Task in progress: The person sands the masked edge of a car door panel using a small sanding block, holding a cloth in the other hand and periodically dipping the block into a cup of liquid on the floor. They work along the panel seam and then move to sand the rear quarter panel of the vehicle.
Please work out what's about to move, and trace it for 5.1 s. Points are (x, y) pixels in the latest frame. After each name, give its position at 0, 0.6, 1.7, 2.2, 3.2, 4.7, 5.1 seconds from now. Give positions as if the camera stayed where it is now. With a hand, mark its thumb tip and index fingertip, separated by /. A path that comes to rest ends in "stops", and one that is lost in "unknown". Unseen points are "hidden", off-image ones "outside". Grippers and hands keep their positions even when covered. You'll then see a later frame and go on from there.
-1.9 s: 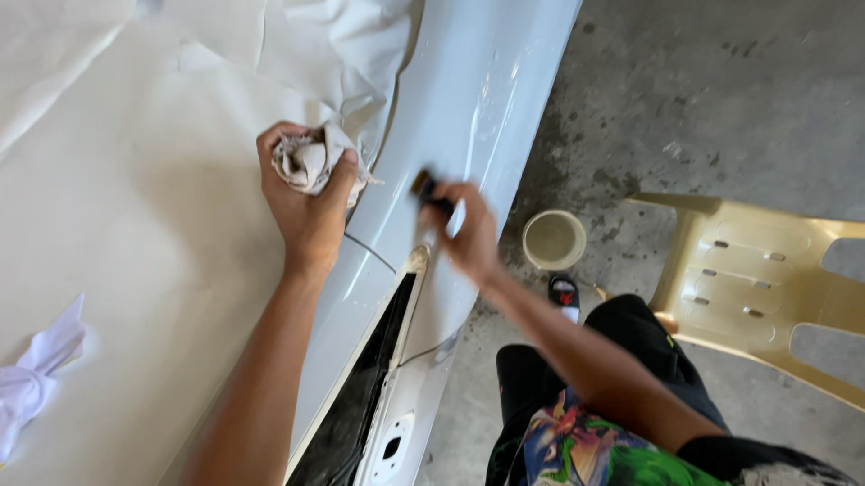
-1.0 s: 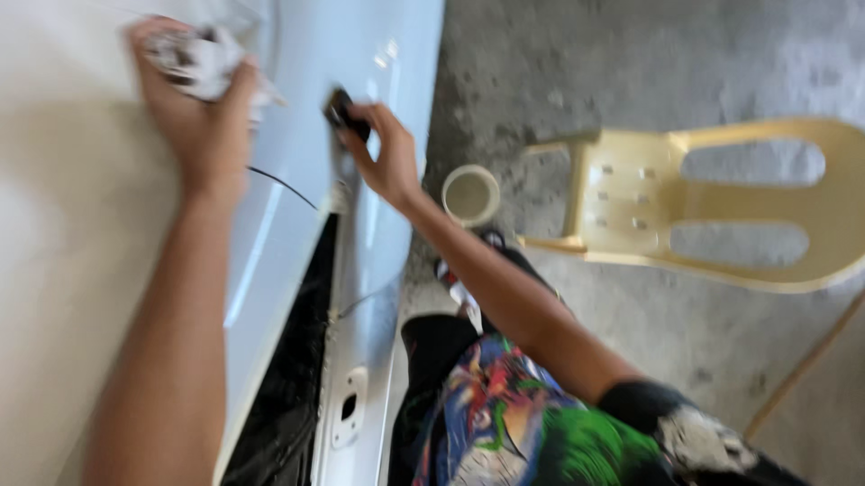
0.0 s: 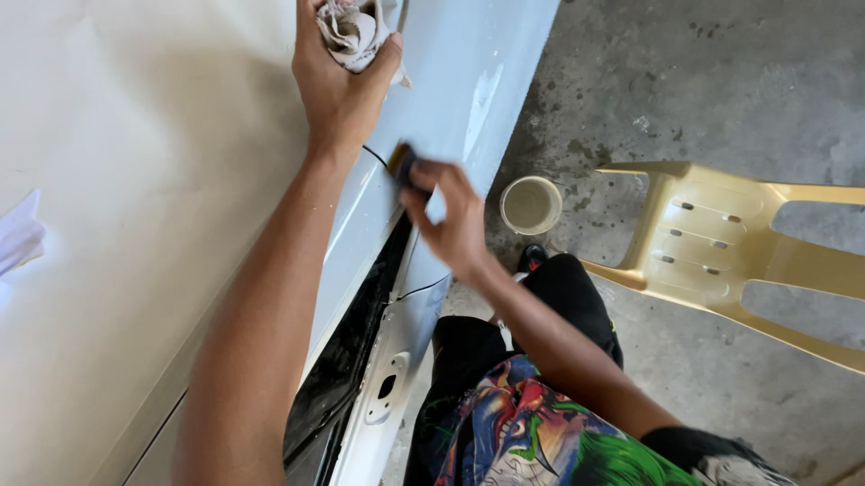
small black sanding block: (408, 170) (420, 143) (411, 142) (371, 176) (406, 137) (372, 174) (367, 177)
rolled off-white cloth: (354, 32) (347, 42) (329, 54) stops
left hand: (395, 34)/(351, 0) (391, 42)/(353, 17) (368, 59)/(326, 19) stops
right hand: (420, 176)/(429, 154) (422, 166)/(431, 148) (407, 168)/(416, 152) (385, 195)/(392, 177) (402, 164)/(411, 148) (386, 182)/(385, 159) (381, 187)/(379, 161)

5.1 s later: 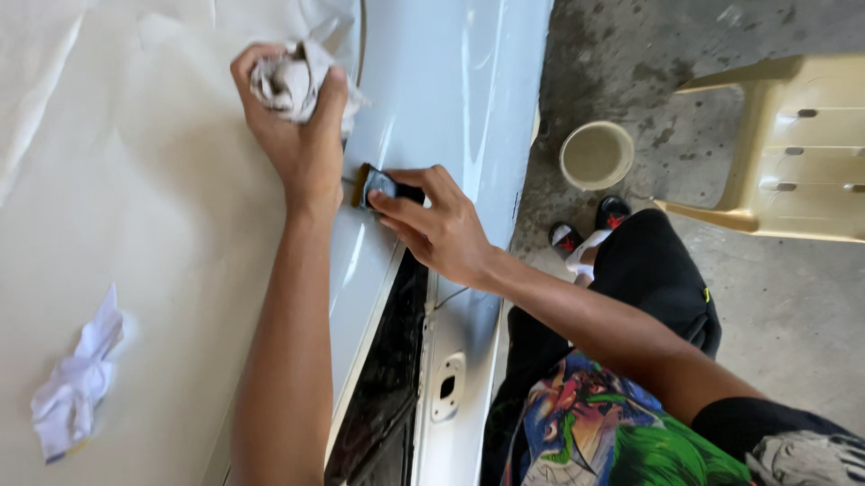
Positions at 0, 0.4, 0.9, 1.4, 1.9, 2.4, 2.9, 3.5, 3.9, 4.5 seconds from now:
small black sanding block: (378, 189) (374, 186) (373, 169) (416, 72) (425, 75) (389, 168) (375, 178) (417, 57) (422, 58) (381, 197)
right hand: (397, 194)/(384, 170) (400, 186)/(384, 165) (391, 191)/(375, 169) (417, 114)/(405, 85) (430, 116)/(426, 90) (409, 190)/(402, 168) (395, 200)/(383, 177) (422, 96)/(413, 69) (420, 107)/(411, 75) (401, 211)/(394, 192)

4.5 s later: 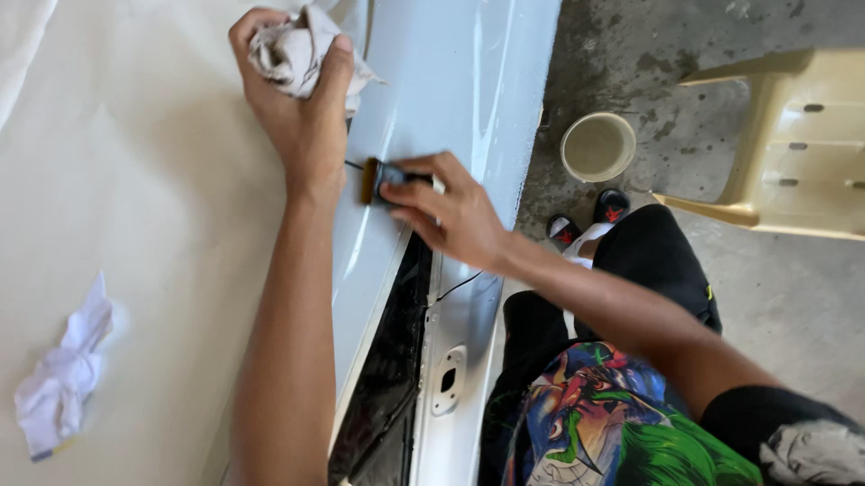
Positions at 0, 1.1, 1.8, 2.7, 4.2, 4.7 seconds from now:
small black sanding block: (384, 182) outside (693, 163) hidden (548, 101) (515, 83)
rolled off-white cloth: (299, 55) (300, 56) (582, 142) (594, 190) hidden hidden
left hand: (341, 49)/(287, 29) (342, 48)/(289, 26) (597, 174)/(587, 111) (588, 162)/(567, 172) (431, 73)/(439, 58) (395, 180)/(419, 160)
right hand: (404, 197)/(398, 177) (435, 11)/outside (693, 150)/(683, 127) (609, 141)/(599, 151) (563, 91)/(532, 83) (520, 88)/(503, 70)

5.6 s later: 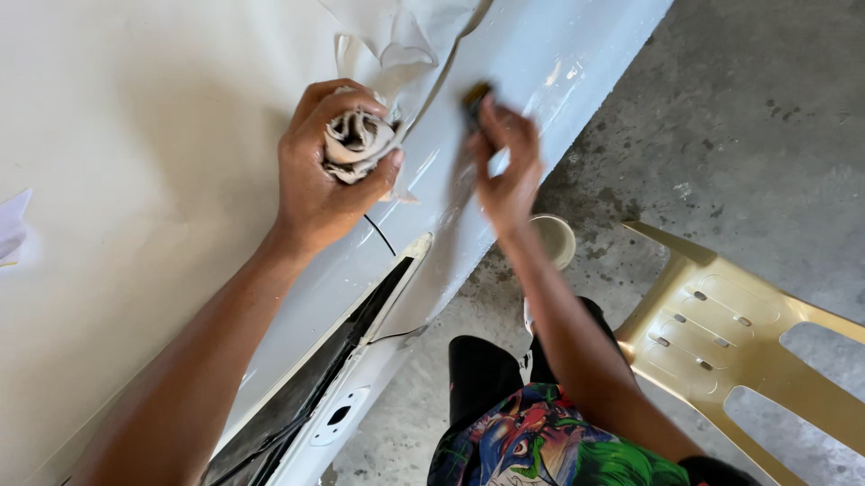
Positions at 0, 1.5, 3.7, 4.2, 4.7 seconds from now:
small black sanding block: (477, 107) (505, 18) hidden hidden hidden
left hand: (391, 155)/(378, 122) (399, 142)/(375, 105) (415, 148)/(389, 113) (408, 151)/(386, 114) (406, 152)/(384, 120)
right hand: (476, 138)/(482, 104) (498, 42)/(493, 15) unknown

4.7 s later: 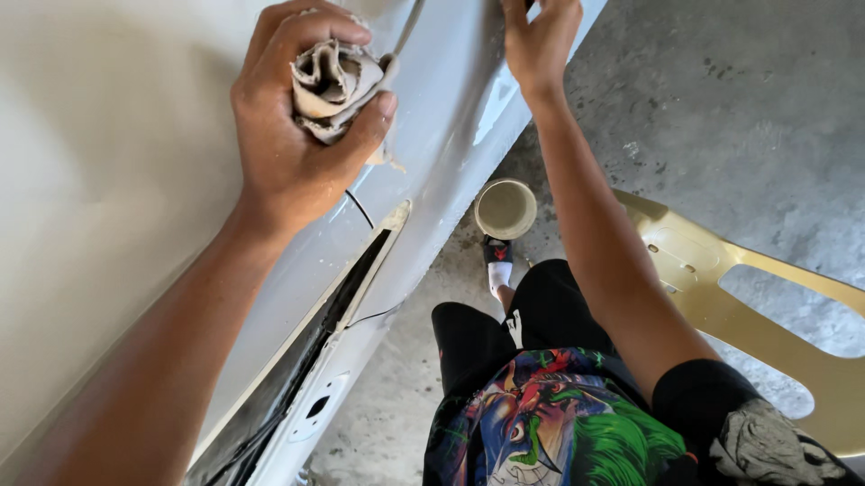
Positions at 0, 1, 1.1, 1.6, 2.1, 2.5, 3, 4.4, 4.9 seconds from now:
small black sanding block: hidden (425, 129) (477, 44) (502, 71) (479, 75) outside (469, 28) (463, 16) outside
left hand: (379, 97)/(352, 55) (372, 102)/(349, 46) (375, 100)/(349, 45) (381, 98)/(357, 47) (379, 99)/(357, 44) (377, 102)/(355, 59) (379, 108)/(356, 63) (390, 109)/(368, 58) (397, 113)/(374, 63)
right hand: outside (416, 158)/(447, 100) (452, 81)/(486, 26) (481, 99)/(510, 51) (471, 101)/(481, 80) outside (472, 42)/(483, 27) (455, 45)/outside outside

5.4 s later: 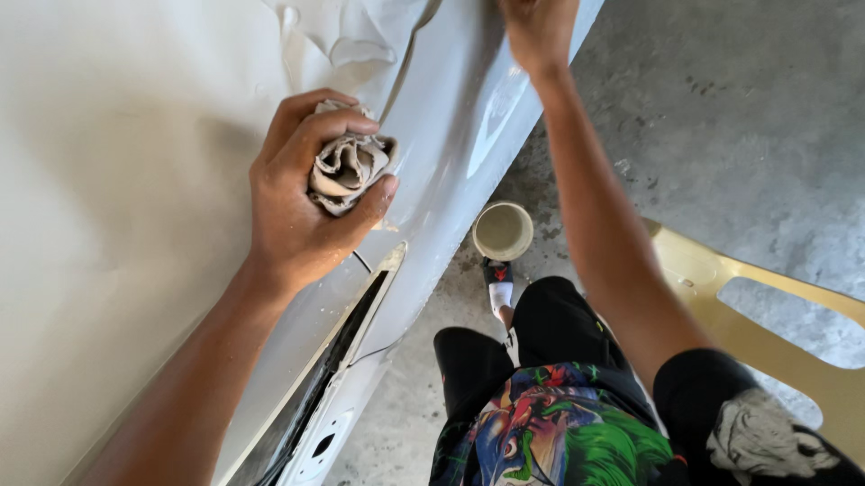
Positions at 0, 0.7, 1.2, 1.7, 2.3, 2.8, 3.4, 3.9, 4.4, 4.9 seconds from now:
small black sanding block: (483, 36) (454, 82) (478, 7) (475, 38) (472, 73) (459, 45) (437, 116) (393, 213) (387, 218) (437, 148)
rolled off-white cloth: (350, 167) (346, 169) (346, 167) (354, 163) (331, 159) (274, 98) (325, 119) (340, 113) stops
left hand: (391, 175)/(369, 127) (388, 176)/(365, 133) (387, 175)/(367, 128) (389, 172)/(367, 131) (376, 166)/(348, 135) (322, 116)/(301, 88) (373, 136)/(355, 108) (385, 131)/(367, 104) stops

